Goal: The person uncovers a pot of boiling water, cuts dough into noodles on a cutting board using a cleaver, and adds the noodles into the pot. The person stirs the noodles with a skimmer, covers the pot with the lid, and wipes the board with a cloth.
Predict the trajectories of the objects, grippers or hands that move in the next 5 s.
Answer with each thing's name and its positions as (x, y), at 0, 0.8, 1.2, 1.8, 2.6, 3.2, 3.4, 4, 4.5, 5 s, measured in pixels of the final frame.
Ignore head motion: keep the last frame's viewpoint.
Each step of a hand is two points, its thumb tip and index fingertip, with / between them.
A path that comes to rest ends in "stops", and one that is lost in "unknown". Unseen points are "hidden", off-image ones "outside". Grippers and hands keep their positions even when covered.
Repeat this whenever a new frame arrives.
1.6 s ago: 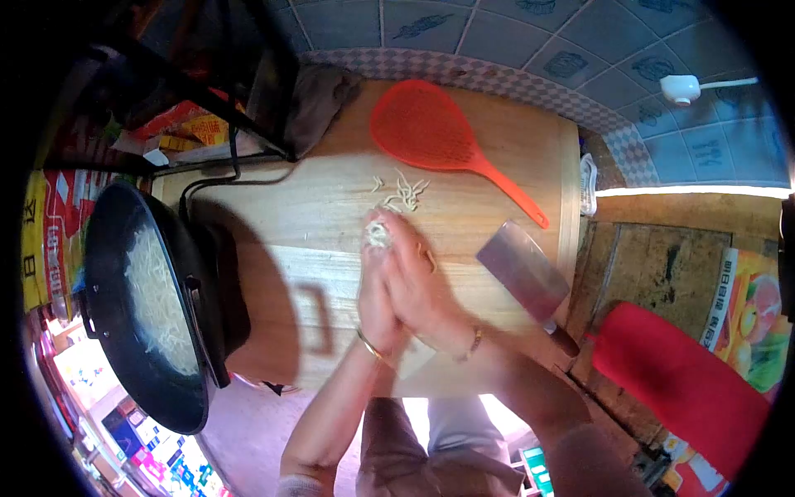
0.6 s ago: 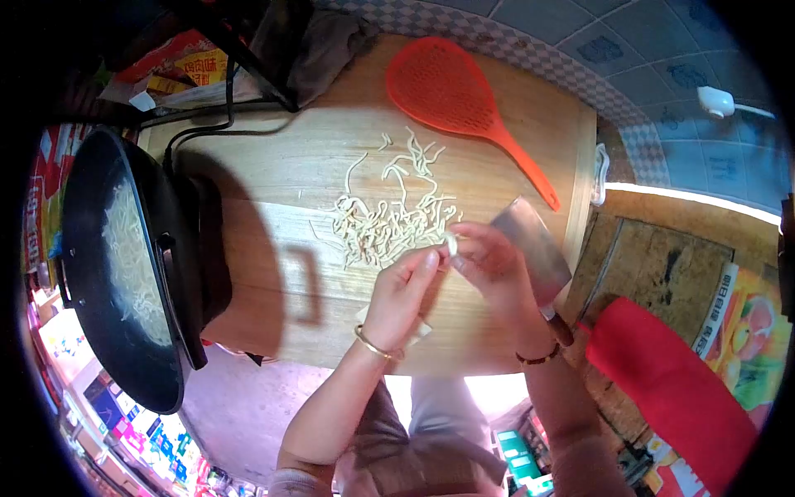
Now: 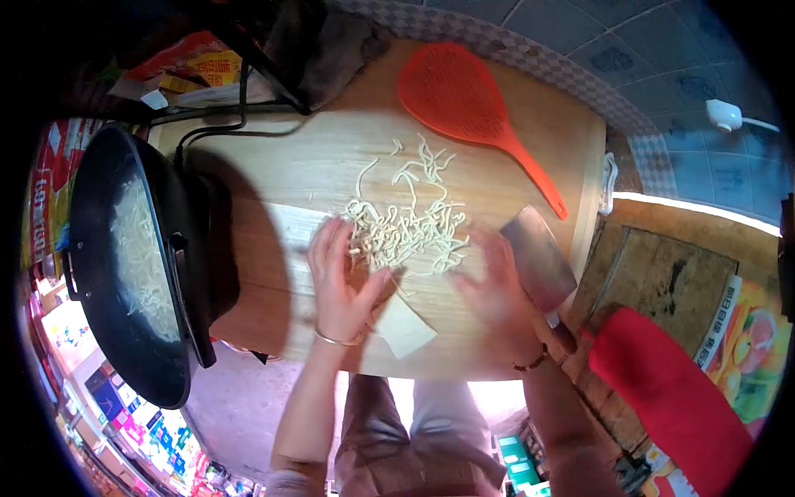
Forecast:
bunch of raw noodles: (405, 231) (389, 233) (384, 227) (395, 233) (392, 235) (391, 234) (387, 235) (400, 222) (122, 341) (70, 329)
left hand: (372, 260)/(352, 232) (357, 251)/(346, 216) (402, 245)/(402, 235) (364, 247)/(370, 237) (332, 248)/(320, 238) (356, 233)/(353, 224) (351, 237)/(346, 229) (395, 225)/(393, 192) (87, 328)/(65, 248) unknown
right hand: (454, 268)/(471, 235) (410, 210)/(406, 202) (410, 256)/(414, 236) (453, 224)/(443, 217) (446, 208)/(442, 204) (397, 190)/(395, 169) (403, 226)/(403, 213) (390, 238)/(402, 204) (113, 299)/(85, 232) unknown

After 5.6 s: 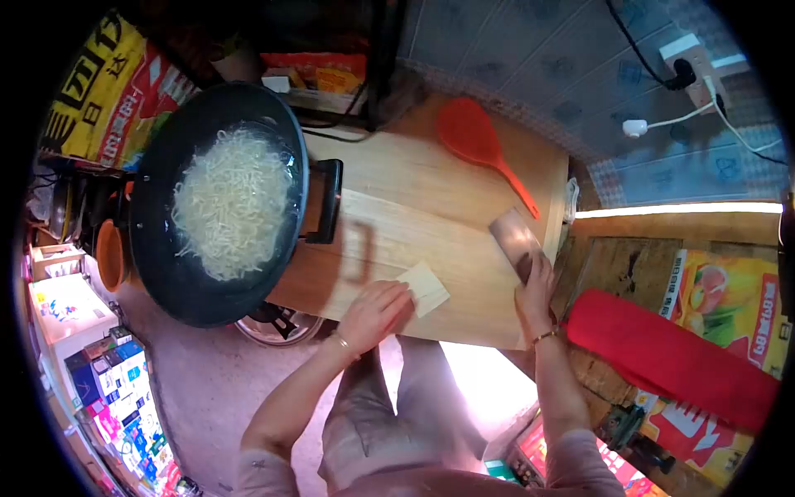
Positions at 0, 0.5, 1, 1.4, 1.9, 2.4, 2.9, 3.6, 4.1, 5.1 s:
steel cleaver: (515, 240) (499, 262) (439, 278) (434, 276) (433, 276) (431, 277) (431, 278) (428, 273) (423, 273) (420, 279)
left hand: (398, 314)/(407, 294) (427, 300)/(436, 287) (429, 298)/(434, 287) (424, 298)/(434, 285) (425, 300)/(434, 287) (425, 301)/(432, 288) (425, 303)/(431, 291) (422, 306)/(430, 295) stops
right hand: (526, 283)/(535, 253) (515, 299)/(517, 287) (471, 320)/(469, 308) (462, 316)/(462, 312) (464, 320)/(463, 314) (463, 321)/(463, 317) (462, 325)/(465, 323) (456, 319)/(459, 314) (454, 318)/(455, 312) (450, 323)/(453, 317)

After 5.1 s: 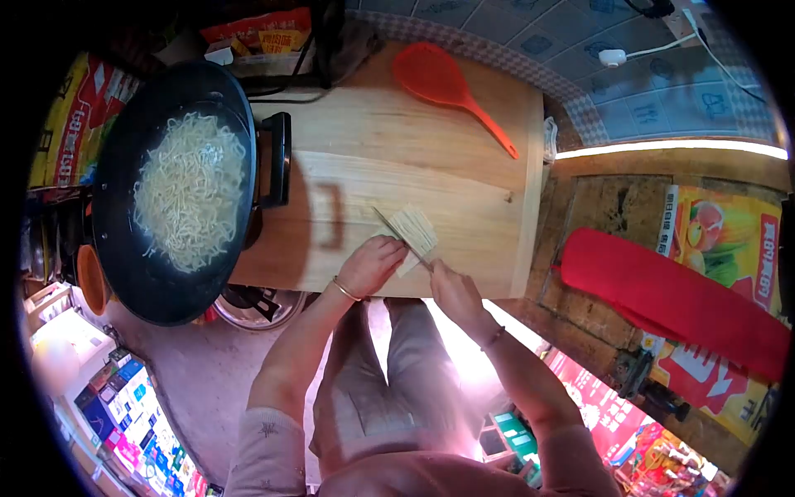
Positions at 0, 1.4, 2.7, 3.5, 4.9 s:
steel cleaver: (397, 234) (398, 238) (391, 236) (390, 245) (389, 249)
left hand: (398, 262)/(405, 250) (394, 268)/(402, 256) (390, 274)/(397, 262) stops
right hand: (436, 276)/(439, 270) (440, 289)/(443, 282) (429, 282)/(432, 275) (429, 291)/(432, 284) (429, 297)/(432, 289)

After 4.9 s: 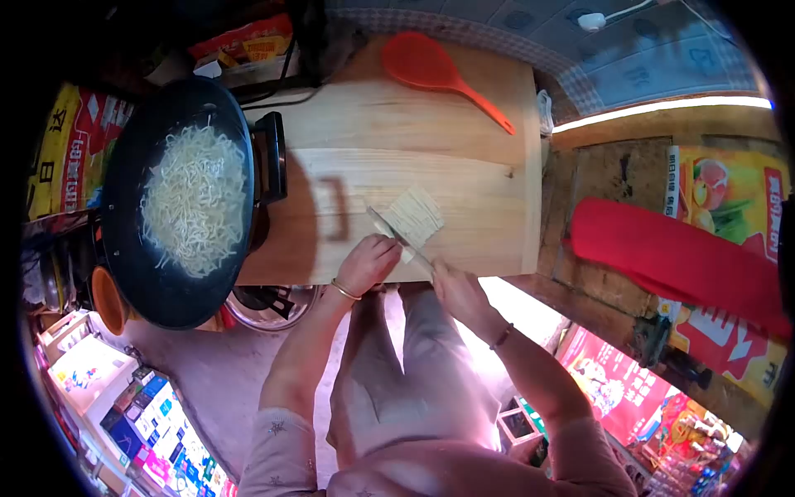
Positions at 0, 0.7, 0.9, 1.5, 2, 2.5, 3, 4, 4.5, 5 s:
square dough sheet / noodle strips: (412, 221) (412, 220) (411, 221) (412, 219) (413, 218) (424, 223) (411, 196) (409, 168) (383, 171) (386, 175)
steel cleaver: (394, 234) (395, 235) (391, 228) (391, 229) (393, 233) (477, 172) (486, 165) stops
left hand: (395, 258)/(399, 248) (394, 260)/(398, 251) (393, 260)/(397, 252) (393, 261)/(395, 254) (390, 270)/(395, 259) (417, 252)/(436, 207) (404, 204)/(409, 180) (390, 193)/(398, 177) (354, 164)/(354, 148) (370, 164)/(379, 150)
right hand: (437, 277)/(440, 269) (436, 279)/(436, 272) (432, 271)/(432, 263) (430, 273)/(431, 266) (428, 277)/(433, 271) (505, 229)/(500, 201) (493, 209)/(497, 188) (404, 180)/(390, 161) (389, 187)/(378, 167) (388, 186)/(383, 158)

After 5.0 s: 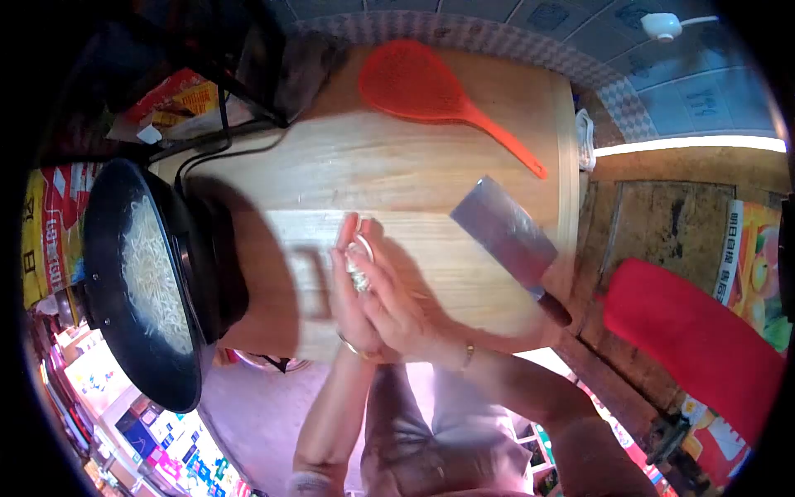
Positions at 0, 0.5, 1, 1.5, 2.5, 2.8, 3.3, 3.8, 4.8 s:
square dough sheet / noodle strips: (359, 267) (359, 270) (378, 268) (395, 250) (379, 229) (379, 232) (397, 266) (376, 282) hidden
left hand: (339, 252)/(355, 222) (362, 274)/(350, 244) (378, 286)/(381, 252) (341, 265)/(329, 236) (357, 268)/(374, 238) (306, 199)/(300, 177) (367, 270)/(347, 233) (385, 282)/(363, 244) (199, 438)/(211, 432)
right hand: (358, 290)/(351, 248) (361, 274)/(356, 243) (386, 240)/(376, 204) (414, 245)/(418, 206) (381, 232)/(373, 201) (380, 226)/(379, 190) (416, 253)/(408, 216) (388, 283)/(378, 253) (374, 288)/(362, 255)

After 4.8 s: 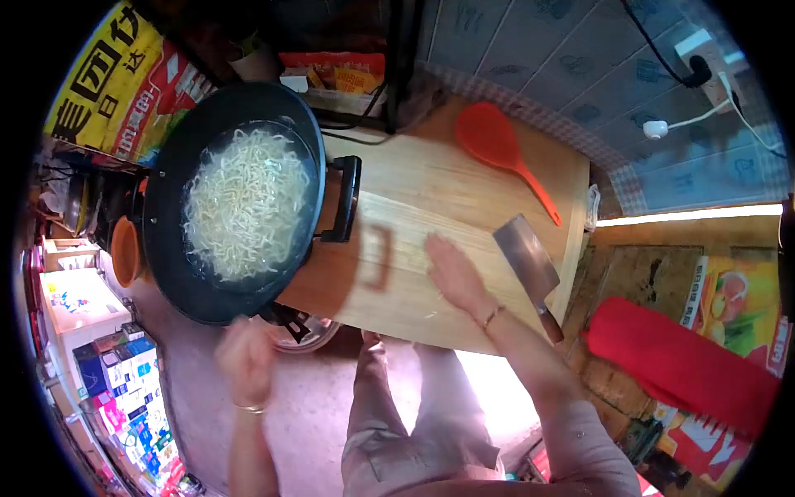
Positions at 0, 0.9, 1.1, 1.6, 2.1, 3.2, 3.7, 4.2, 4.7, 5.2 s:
orange plastic skimmer: (489, 137) (489, 137) (489, 137) (517, 114) (220, 264) (218, 161) (192, 224) (210, 273) (204, 142) (209, 258)
steel lid with black handle: (296, 327) (296, 327) (296, 327) (296, 327) (296, 327) (274, 305) (265, 317) (245, 357) (212, 406) (185, 427)
left hand: (265, 334)/(273, 336) (401, 328)/(425, 330) (398, 320)/(422, 321) (273, 378)/(298, 373) (177, 342)/(176, 332) (302, 293)/(303, 295) (289, 319)/(287, 320) (265, 367)/(265, 367) (233, 417)/(234, 416) (209, 441)/(209, 439)
right hand: (430, 270)/(429, 243) (403, 371)/(392, 359) (418, 342)/(409, 326) (539, 211)/(540, 208) (266, 260)/(273, 235) (241, 205)/(258, 178) (223, 265)/(234, 234) (261, 315)/(252, 289) (225, 179)/(219, 156) (235, 295)/(235, 267)

